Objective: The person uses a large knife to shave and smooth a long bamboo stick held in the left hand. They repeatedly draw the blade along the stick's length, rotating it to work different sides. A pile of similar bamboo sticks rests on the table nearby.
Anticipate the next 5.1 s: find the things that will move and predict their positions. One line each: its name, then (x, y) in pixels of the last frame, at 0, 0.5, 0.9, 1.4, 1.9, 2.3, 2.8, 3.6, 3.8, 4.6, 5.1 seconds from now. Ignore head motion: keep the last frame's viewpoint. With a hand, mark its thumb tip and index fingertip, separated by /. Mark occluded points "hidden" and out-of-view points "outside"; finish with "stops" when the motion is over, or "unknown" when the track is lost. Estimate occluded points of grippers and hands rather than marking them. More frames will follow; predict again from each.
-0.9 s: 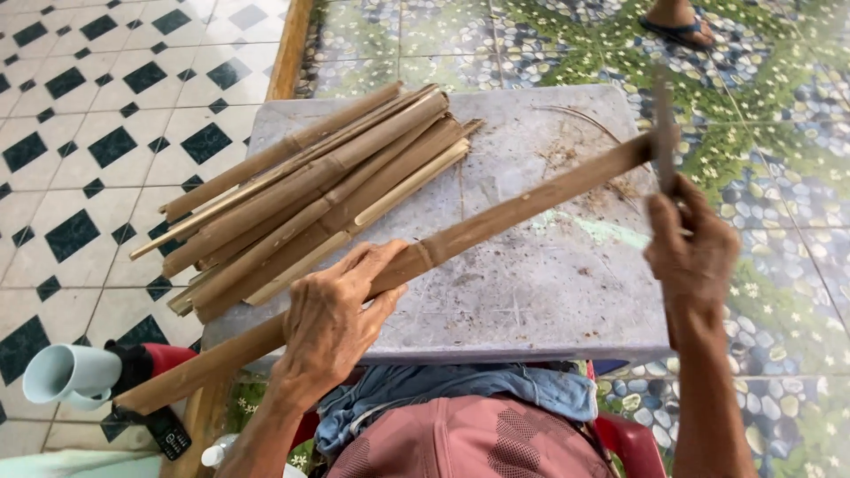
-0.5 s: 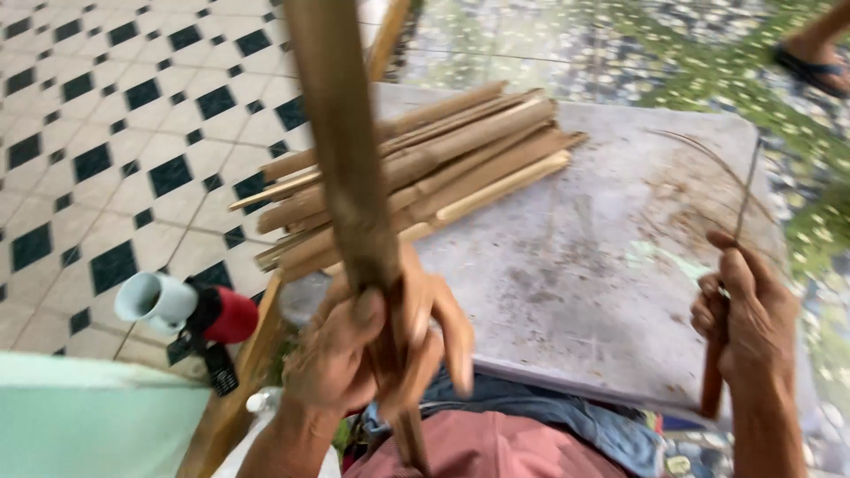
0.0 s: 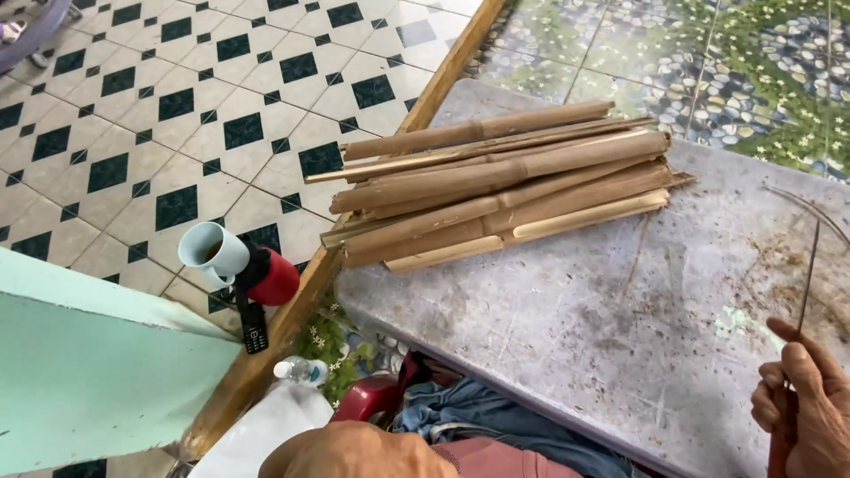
long split bamboo stick: (553, 243) (585, 223) (667, 279) (673, 333) (663, 334) (705, 344) (708, 347) (714, 347) (691, 337) (647, 294) (645, 302)
large knife with wooden handle: (797, 345) outside (757, 385) (700, 439) (706, 427) (708, 433) (727, 444) (708, 432) (695, 411) (724, 387) (701, 386)
right hand: (791, 341)/(770, 321) outside/(846, 327) (733, 394)/(740, 351) (685, 426)/(679, 379) (703, 399)/(694, 378) (716, 422)/(709, 348) (731, 423)/(695, 356) (710, 416)/(675, 406) (691, 397)/(666, 388) (677, 380)/(736, 317) (655, 379)/(686, 325)

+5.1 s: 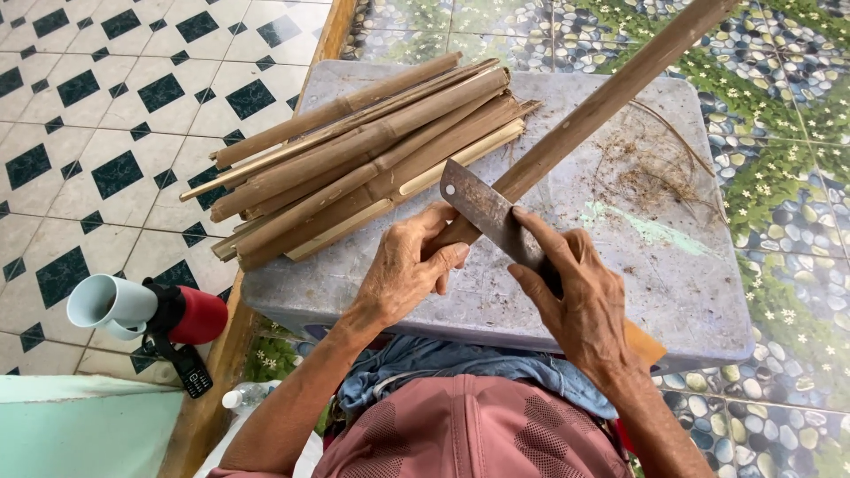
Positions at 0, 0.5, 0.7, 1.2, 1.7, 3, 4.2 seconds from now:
long split bamboo stick: (489, 206) (476, 212) (471, 211) (480, 228) (433, 314) (430, 323) (423, 311)
large knife with wooden handle: (545, 259) (544, 256) (541, 241) (589, 212) (542, 295) (551, 286) (538, 276)
left hand: (466, 244)/(472, 219) (467, 242)/(476, 214) (463, 234)/(471, 207) (476, 257)/(490, 212) (455, 281)/(474, 290) (449, 285)/(465, 288) (441, 282)/(462, 281)
right hand: (513, 267)/(521, 214) (517, 260)/(523, 213) (514, 245)/(521, 198) (556, 216)/(573, 166) (504, 289)/(502, 253) (518, 275)/(516, 248) (511, 272)/(506, 244)

